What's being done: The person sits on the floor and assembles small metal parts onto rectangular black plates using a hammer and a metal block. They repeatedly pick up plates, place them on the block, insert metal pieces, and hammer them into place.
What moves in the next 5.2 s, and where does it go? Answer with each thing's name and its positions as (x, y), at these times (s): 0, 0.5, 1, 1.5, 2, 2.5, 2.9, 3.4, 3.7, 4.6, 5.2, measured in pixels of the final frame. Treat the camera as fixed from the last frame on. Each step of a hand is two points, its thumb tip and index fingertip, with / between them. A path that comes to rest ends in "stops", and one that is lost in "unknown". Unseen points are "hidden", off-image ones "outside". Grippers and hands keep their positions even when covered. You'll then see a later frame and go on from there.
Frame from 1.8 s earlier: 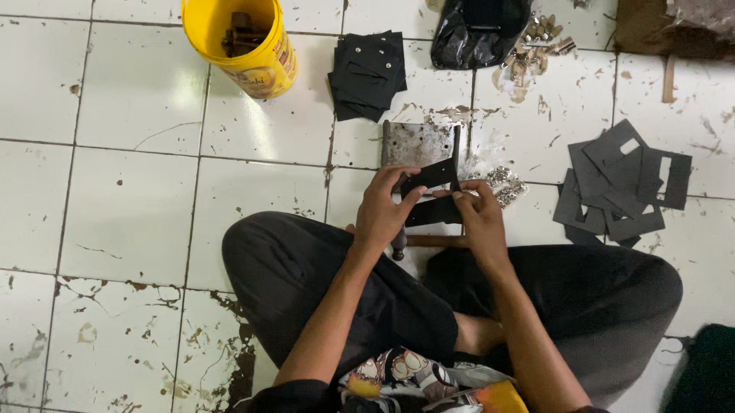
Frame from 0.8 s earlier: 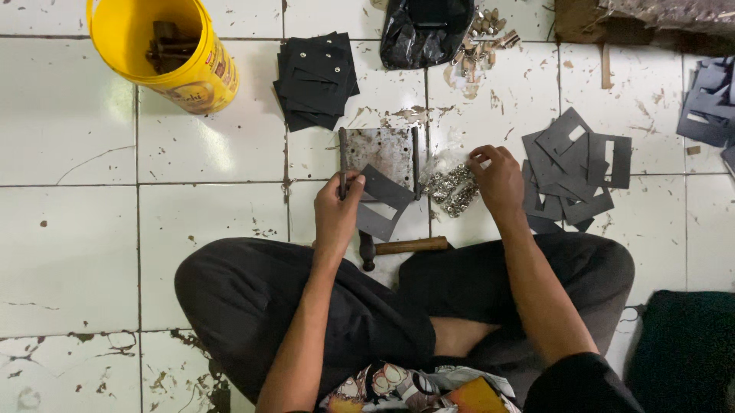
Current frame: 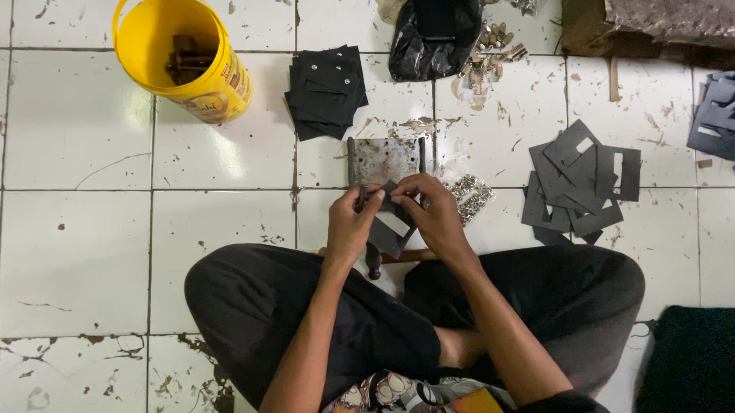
black slotted rectangular plate: (390, 223) (389, 220) (396, 226) (407, 189) (387, 197) (385, 198) (387, 201) (387, 197) (387, 195) (397, 195) (397, 195)
metal punch rod: (361, 200) (365, 202) (375, 205) hidden hidden hidden hidden hidden hidden (373, 177) (381, 217)
small silver eyelet: (429, 186) (400, 199) (394, 208) (413, 176) hidden hidden hidden hidden hidden (415, 177) (414, 179)
small silver eyelet: hidden hidden hidden hidden hidden hidden hidden hidden hidden (471, 173) (446, 193)
left hand: (381, 192)/(382, 191) (379, 195)/(381, 189) (389, 202)/(389, 199) (423, 174)/(406, 158) (446, 191)/(443, 183) (447, 188)/(442, 179) (447, 191)/(445, 184) (449, 189)/(445, 182) (447, 188)/(446, 181) (387, 184)/(380, 172) (399, 210)/(391, 222)
right hand: (390, 199)/(394, 194) (399, 202)/(402, 183) (462, 176)/(460, 160) (460, 176)/(461, 172) (467, 176)/(468, 170) (460, 183)/(461, 178) (466, 182)/(464, 175) (461, 182)/(463, 176) (462, 180)/(462, 175) (456, 171)/(455, 168) (424, 223)/(420, 223)

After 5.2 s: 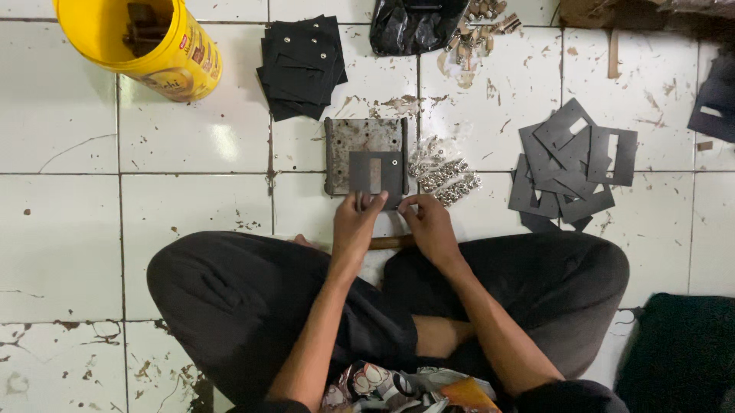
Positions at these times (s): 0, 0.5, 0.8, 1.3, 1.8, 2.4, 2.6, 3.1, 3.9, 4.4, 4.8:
black slotted rectangular plate: (376, 179) (373, 178) (377, 177) (392, 171) (394, 176) (365, 167) (357, 169) (363, 169) (360, 170) (359, 166) (338, 156)
metal punch rod: (358, 202) (357, 214) (363, 212) (366, 207) (361, 214) (306, 154) (309, 149) (336, 149) hidden hidden (350, 178)
small silver eyelet: (394, 162) (396, 161) (399, 164) (419, 160) (417, 150) (348, 149) (338, 152) hidden hidden hidden hidden
small silver eyelet: (428, 177) (409, 193) (399, 201) (409, 204) (404, 192) (387, 149) (375, 150) hidden hidden hidden hidden
left hand: (377, 195)/(368, 208) (384, 205)/(367, 213) (389, 210)/(373, 211) (393, 208)/(380, 216) (386, 215)/(366, 219) (339, 159)/(317, 166) (338, 160)/(318, 159) (339, 159)/(329, 147) (341, 153)/(332, 159) (340, 150)/(334, 146) (369, 168)/(358, 178)
right hand: (404, 208)/(400, 208) (396, 203)/(397, 203) (400, 203)/(400, 203) (406, 203)/(413, 198) (405, 194)/(418, 174) (429, 172)/(425, 162) (410, 168)/(407, 160) (378, 153)/(379, 148) (372, 154)/(378, 149) (379, 152)/(384, 147) (287, 171)/(286, 164)

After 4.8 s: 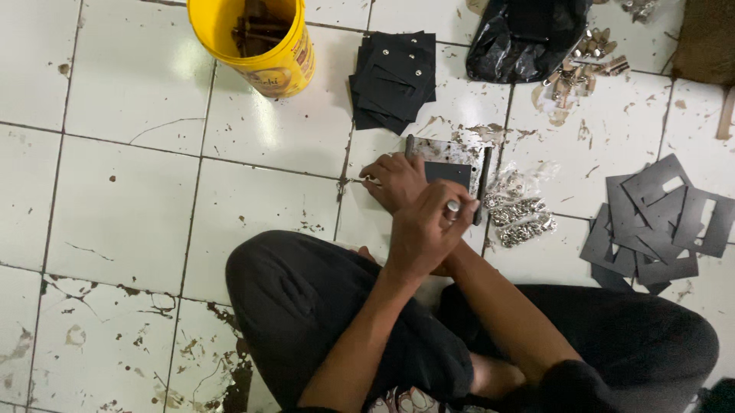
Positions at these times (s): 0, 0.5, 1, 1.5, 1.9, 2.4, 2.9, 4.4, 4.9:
black slotted rectangular plate: (446, 180) (446, 180) (457, 192) (457, 191) (460, 191) (455, 194) (452, 199) (436, 193) (436, 193)
metal punch rod: (452, 209) (415, 176) hidden hidden hidden hidden hidden (293, 209) (295, 210)
left hand: (476, 202)/(462, 210) (435, 170)/(426, 175) (449, 174)/(439, 160) (449, 174)/(438, 158) (446, 172)/(436, 155) (446, 171)/(440, 164) (447, 171)/(440, 167) (319, 195)/(313, 205) (321, 197)/(314, 206)
right hand: (364, 181)/(365, 173) (366, 168)/(367, 173) (462, 169)/(463, 166) (464, 168)/(464, 166) (469, 167)/(470, 159) (464, 171)/(463, 171) (465, 169)/(461, 169) (363, 172)/(360, 166) (348, 178)/(349, 169)

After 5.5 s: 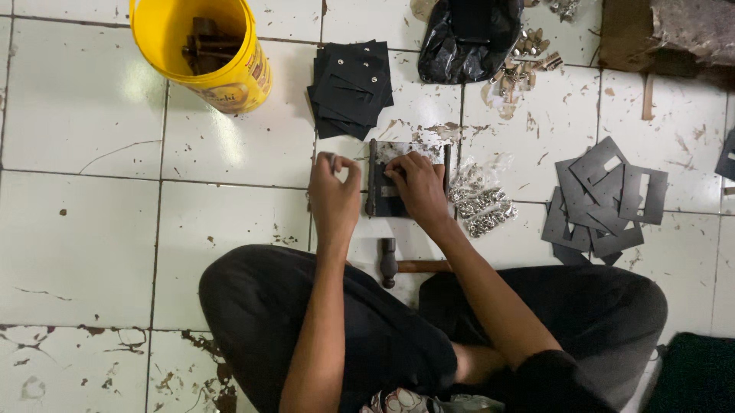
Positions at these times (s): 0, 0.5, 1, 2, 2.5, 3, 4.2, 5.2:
black slotted rectangular plate: (396, 193) (394, 192) (394, 199) (420, 195) stops
wooden-handled hammer: (416, 266) (416, 266) (416, 266) (413, 266) (410, 264) (431, 172) (494, 206) (476, 180)
metal punch rod: (333, 162) (353, 163) (331, 161) (391, 165) (398, 166) (392, 165) (382, 160) (425, 165)
left hand: (348, 165)/(342, 174) (361, 166)/(358, 173) (341, 155)/(334, 163) (400, 164)/(404, 166) (404, 165)/(409, 165) (399, 170)/(403, 164) (394, 160)/(401, 158) (431, 166)/(439, 161)
right hand: (387, 172)/(390, 171) (381, 173)/(381, 170) (384, 176)/(385, 171) (442, 263)/(436, 253) (426, 279)/(423, 266) (442, 198)/(443, 176) (499, 231)/(502, 211) (481, 199)/(486, 174)

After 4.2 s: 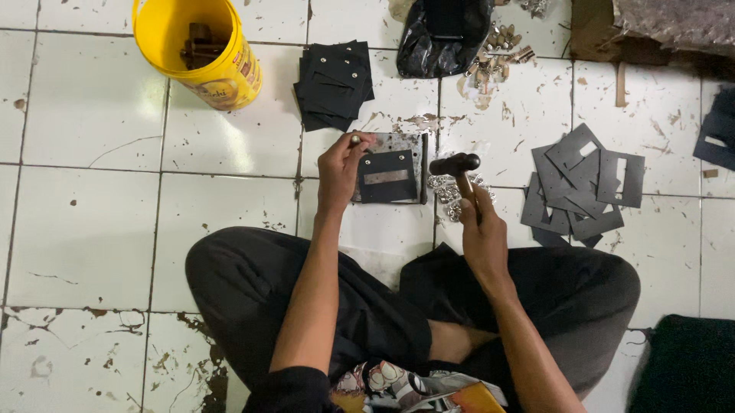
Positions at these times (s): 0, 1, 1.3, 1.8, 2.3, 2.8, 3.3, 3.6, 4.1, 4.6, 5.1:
black slotted rectangular plate: (386, 176) (386, 176) (386, 176) (386, 176) (386, 176) (391, 181) (386, 179) (391, 173) (449, 202) (460, 216) (458, 226)
wooden-handled hammer: (464, 184) (441, 155) (448, 135) (436, 178) (404, 239) (404, 242) (403, 243) (407, 242) (427, 245) stops
metal punch rod: (355, 141) (401, 150) (408, 147) (397, 142) (350, 158) (364, 154) (355, 154) (361, 154) (391, 208) (388, 239) (375, 210)
small silver eyelet: (367, 162) hidden hidden hidden (368, 162) (370, 162) (372, 161) hidden hidden hidden (429, 214)
small silver eyelet: (401, 157) hidden hidden hidden (402, 158) (411, 165) (407, 163) (407, 153) (427, 164) (456, 180) (500, 204)
left hand: (365, 141)/(372, 139) (407, 150)/(414, 146) (409, 146)/(416, 140) (402, 143)/(408, 141) (363, 165)/(355, 153) (374, 159)/(369, 155) (362, 156)/(359, 148) (373, 159)/(368, 158) (417, 207)/(419, 208) (418, 218)/(407, 237) (417, 208)/(388, 213)
right hand: (465, 204)/(471, 187) (443, 171)/(449, 150) (448, 157)/(455, 132) (435, 194)/(442, 177) (414, 245)/(405, 236) (413, 249)/(398, 235) (416, 254)/(405, 237) (407, 246)/(404, 226) (468, 201)/(473, 200) (484, 215)/(491, 219) (498, 211)/(513, 193)

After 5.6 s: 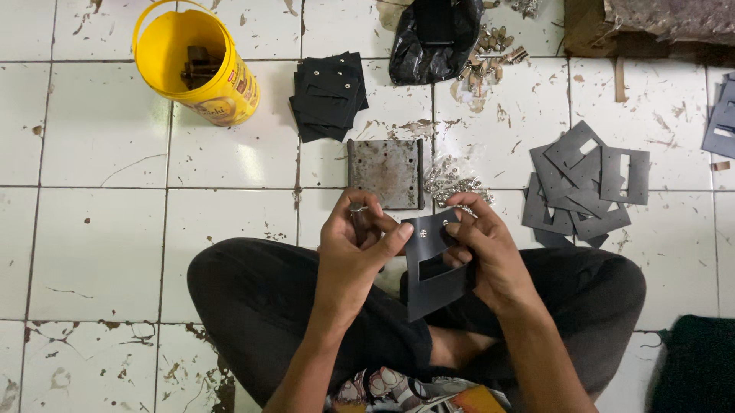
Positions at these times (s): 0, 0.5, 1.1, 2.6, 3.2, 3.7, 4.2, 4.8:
black slotted rectangular plate: (436, 264) (436, 273) (419, 230) (391, 180) (391, 180) (391, 180) (389, 180) (339, 105)
wooden-handled hammer: (408, 253) (408, 253) (408, 253) (402, 246) (407, 138) (385, 155) (407, 248) (402, 263)
metal punch rod: (358, 216) (371, 219) (360, 200) (374, 146) (379, 152) (375, 156) (361, 156) (304, 114)
small silver eyelet: (423, 233) hidden hidden (383, 160) hidden hidden hidden (318, 105)
small silver eyelet: (444, 224) hidden hidden (409, 159) (409, 159) (409, 160) (408, 161) (339, 81)
left hand: (408, 226)/(380, 218) (421, 227)/(394, 213) (393, 202)/(385, 187) (384, 144)/(389, 147) (386, 150)/(393, 153) (380, 152)/(390, 148) (376, 156)/(369, 145) (335, 112)/(310, 106)
right hand: (447, 229)/(449, 201) (431, 239)/(425, 223) (442, 213)/(445, 199) (411, 260)/(407, 247) (423, 166)/(427, 143) (397, 175)/(400, 156) (416, 261)/(408, 248) (410, 270)/(397, 257)

